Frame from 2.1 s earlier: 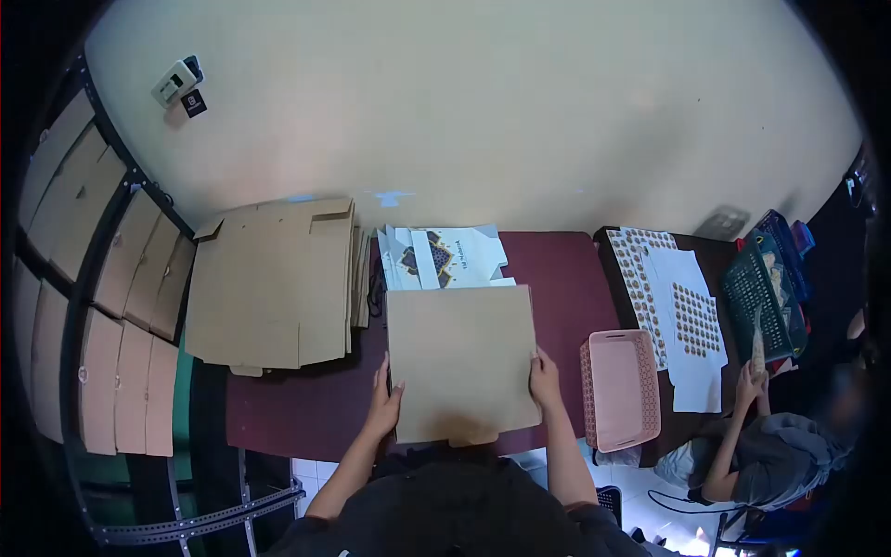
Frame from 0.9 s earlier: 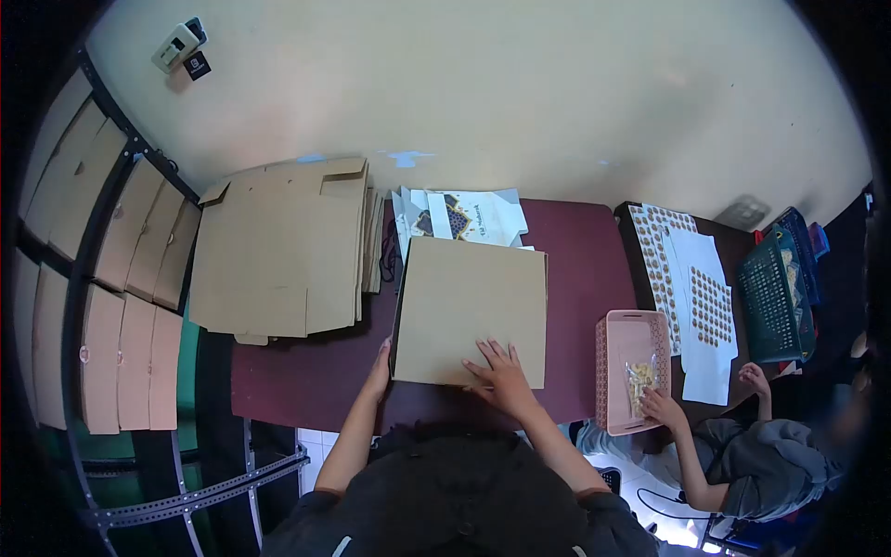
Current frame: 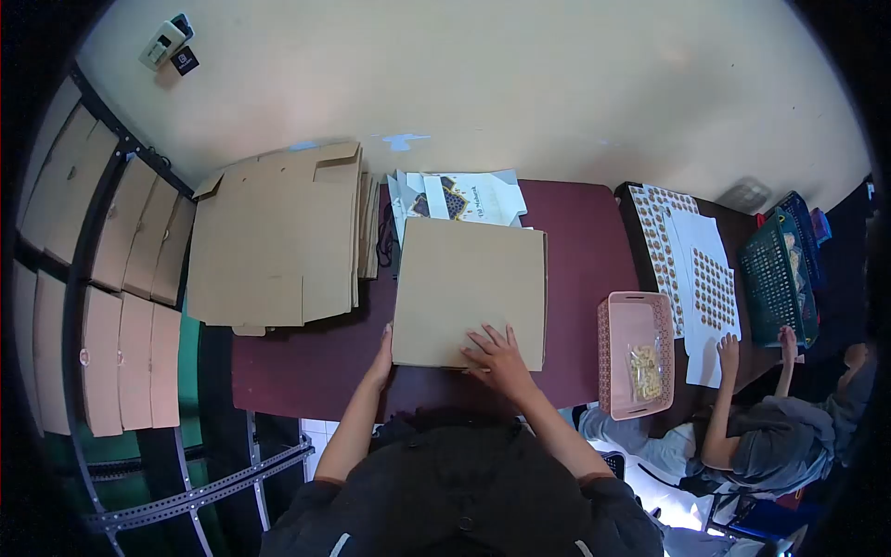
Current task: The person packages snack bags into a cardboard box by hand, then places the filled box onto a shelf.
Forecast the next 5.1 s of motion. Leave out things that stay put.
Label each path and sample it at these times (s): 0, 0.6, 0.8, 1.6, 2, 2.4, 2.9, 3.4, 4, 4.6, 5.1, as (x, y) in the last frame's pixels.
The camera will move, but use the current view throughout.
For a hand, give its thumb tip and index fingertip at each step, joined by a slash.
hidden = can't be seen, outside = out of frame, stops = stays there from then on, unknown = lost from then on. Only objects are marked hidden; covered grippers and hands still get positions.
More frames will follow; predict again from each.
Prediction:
closed brown cardboard box: (469, 292) (475, 286) (473, 285) (470, 276) (474, 290) (484, 298) (495, 304) (502, 301) stops
round logo sticker: hidden hidden hidden hidden hidden hidden hidden hidden hidden (719, 318) (700, 312)
left hand: (388, 326)/(402, 321) (392, 319)/(407, 316) (393, 320)/(406, 313) (413, 325)/(398, 313) (435, 368)/(415, 346) (472, 365)/(473, 346) (541, 367)/(550, 334) (689, 358)/(699, 345) (687, 337)/(691, 330) (694, 339)/(699, 328) (695, 316)/(694, 312)
right hand: (471, 371)/(464, 351) (481, 362)/(470, 341) (481, 361)/(471, 341) (481, 361)/(476, 337) (504, 343)/(502, 326) (509, 329)/(525, 307) (571, 391)/(571, 376) (705, 355)/(704, 349) (698, 328)/(698, 324) (718, 322)/(718, 321) (702, 320)/(710, 312)

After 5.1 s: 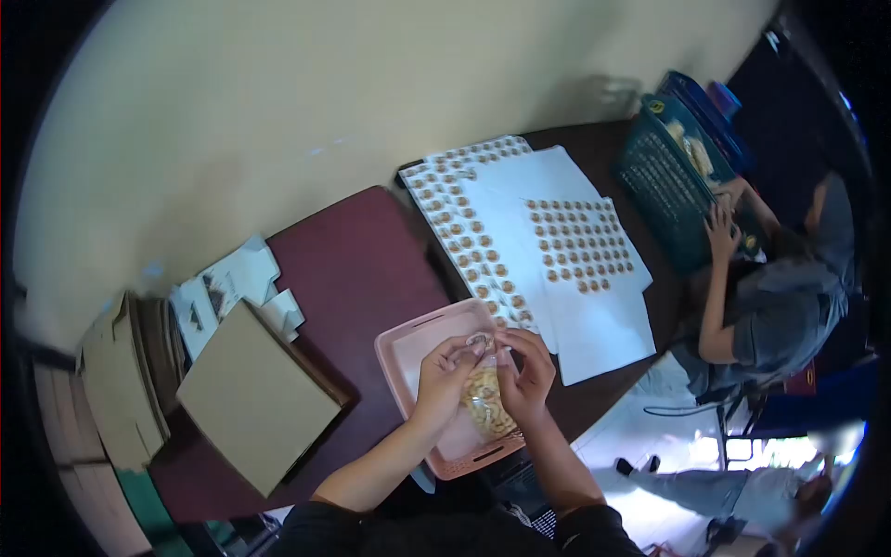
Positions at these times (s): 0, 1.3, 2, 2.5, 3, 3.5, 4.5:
round logo sticker: (480, 343) (302, 454) (300, 458) (304, 455) (296, 453) (302, 453) (303, 454)
left hand: (477, 351)/(479, 340) (283, 452)/(280, 427) (284, 453)/(281, 429) unknown
right hand: (487, 356)/(491, 344) (311, 456)/(313, 453) (309, 456)/(311, 454) (310, 452)/(312, 449) (301, 456)/(304, 454) stops

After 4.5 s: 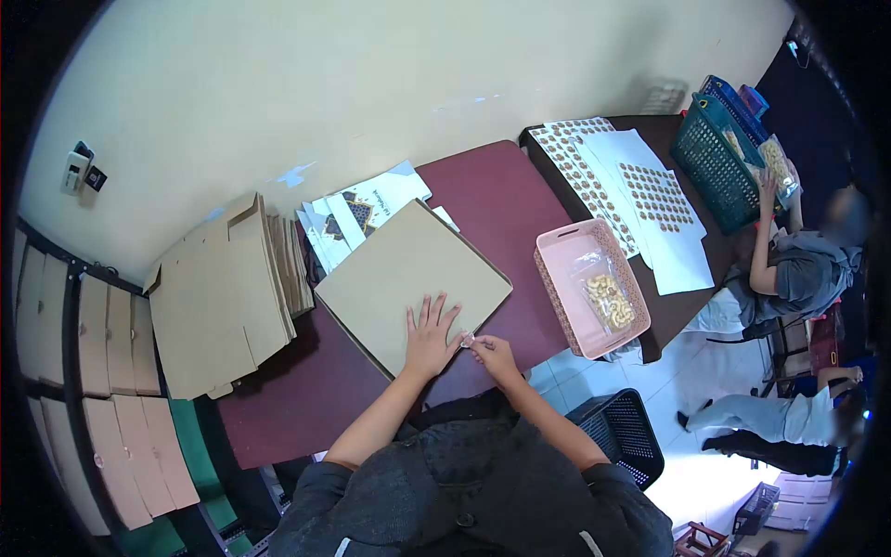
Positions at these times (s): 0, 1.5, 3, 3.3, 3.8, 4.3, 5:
closed brown cardboard box: (414, 288) (412, 290) (406, 289) (403, 294) (411, 273) (336, 274) outside
round logo sticker: (468, 340) (465, 337) (464, 337) (464, 337) (475, 332) (416, 397) outside
left hand: (464, 335)/(456, 305) (466, 341)/(456, 306) (465, 348)/(451, 310) (369, 358)/(342, 335) (407, 381)/(380, 353) (330, 430)/(310, 396) outside
right hand: (470, 340)/(468, 346) (465, 338)/(472, 348) (495, 311)/(483, 337) (522, 283)/(518, 276) (534, 258)/(531, 241) (516, 335)/(509, 252) outside

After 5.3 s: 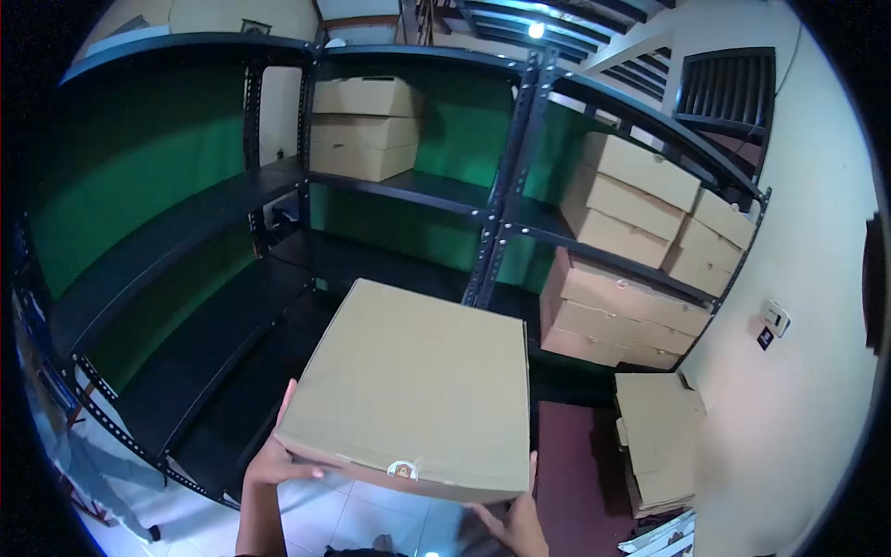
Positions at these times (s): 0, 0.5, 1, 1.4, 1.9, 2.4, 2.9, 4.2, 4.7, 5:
closed brown cardboard box: (418, 383) (393, 268) (424, 209) (431, 192) (440, 183) (445, 191) (445, 191) (445, 191) (436, 181) (438, 179)
round logo sticker: (402, 472) (396, 320) (425, 210) (432, 175) (444, 166) (434, 161) stops
left hand: (323, 483)/(291, 380) (292, 317)/(275, 279) (353, 211)/(347, 193) (375, 186)/(371, 184) (377, 172)/(379, 151) (380, 170)/(371, 146) (378, 169)/(367, 147) (378, 165)/(374, 147) (393, 172)/(393, 153) (393, 177)/(396, 152)
right hand: (470, 504)/(527, 451) (453, 369)/(506, 327) (470, 263)/(506, 237) (469, 222)/(490, 202) (469, 221)/(468, 190) (444, 178)/(437, 157) (377, 107)/(372, 83) (368, 101)/(382, 80) (420, 130)/(427, 118) (455, 167)/(468, 154)

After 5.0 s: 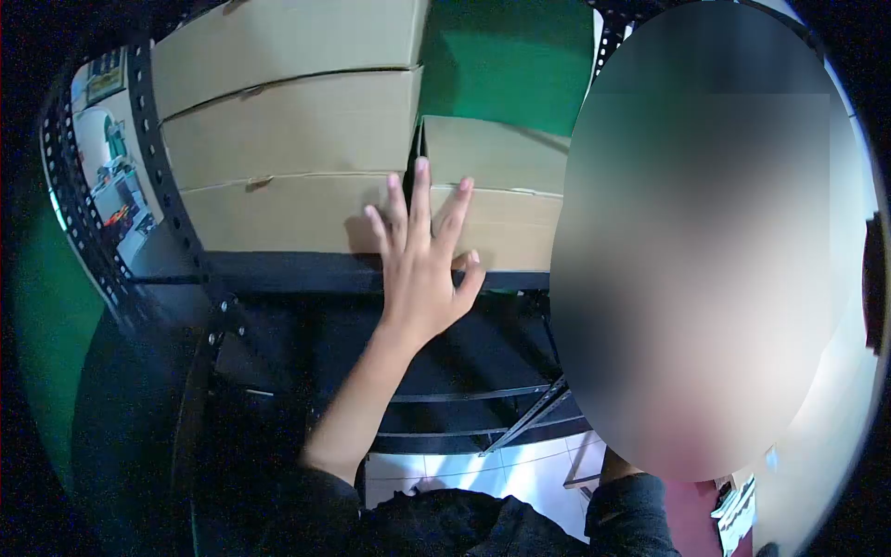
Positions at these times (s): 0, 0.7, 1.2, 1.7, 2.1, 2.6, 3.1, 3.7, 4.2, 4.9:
closed brown cardboard box: (501, 192) (537, 214) (537, 214) hidden hidden hidden hidden hidden hidden hidden
foldable cardboard box blank: (734, 415) (734, 415) (734, 415) (734, 415) (734, 415) (740, 410) (770, 436) (753, 533) (716, 533) (723, 529)
left hand: (471, 253)/(471, 182) (592, 364)/(597, 310) (673, 483)/(687, 448) (713, 450)/(723, 424) (707, 418)/(723, 410) (722, 408)/(729, 412) (778, 446)/(782, 444) (755, 518)/(761, 517) (687, 523)/(701, 517) (699, 526)/(690, 534)
right hand: (621, 215)/(641, 182) (633, 390)/(669, 343) outside/(733, 551) (720, 536)/(741, 529) (726, 466)/(742, 453) (730, 465)/(739, 445) (773, 485)/(785, 465) outside outside outside

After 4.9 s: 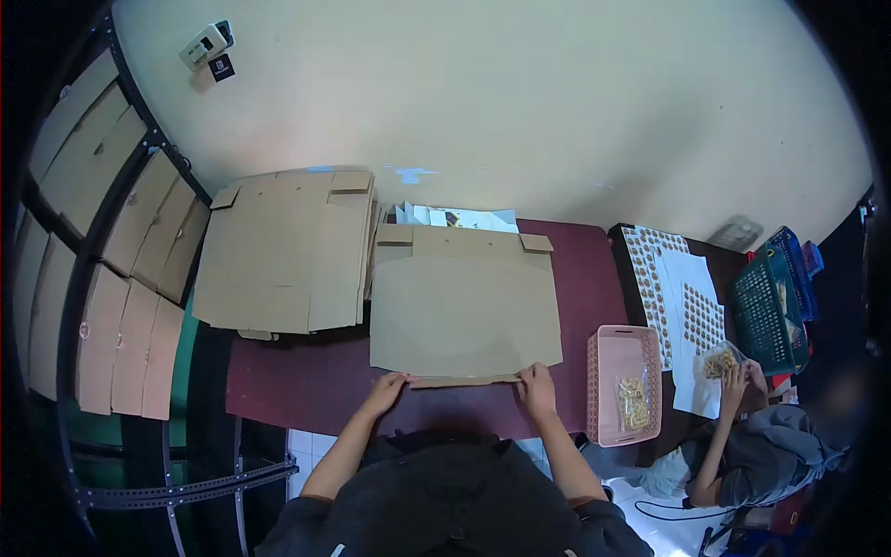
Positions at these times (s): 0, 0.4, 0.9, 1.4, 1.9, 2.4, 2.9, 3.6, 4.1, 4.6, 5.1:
foldable cardboard box blank: (464, 304) (462, 313) (464, 315) (463, 315) (468, 314) (476, 298) (480, 279) (490, 279) (497, 281) (496, 280) (472, 299)
left hand: (403, 374)/(413, 382) (410, 397)/(406, 384) (408, 399)/(404, 381) (405, 403)/(403, 382) (410, 403)/(409, 378) (411, 404)/(410, 374) (381, 384)/(384, 380) (430, 386)/(411, 343) (423, 355)/(446, 336) (433, 380)/(443, 358) (398, 406)/(405, 401)
right hand: (520, 386)/(521, 376) (494, 427)/(494, 405) (535, 378)/(554, 367) (547, 374)/(540, 366) (525, 372)/(513, 361) (583, 262)/(565, 255) (502, 279)/(491, 248) (508, 392)/(511, 370) (534, 414)/(542, 405) (574, 365)/(571, 361) (555, 408)/(564, 401)

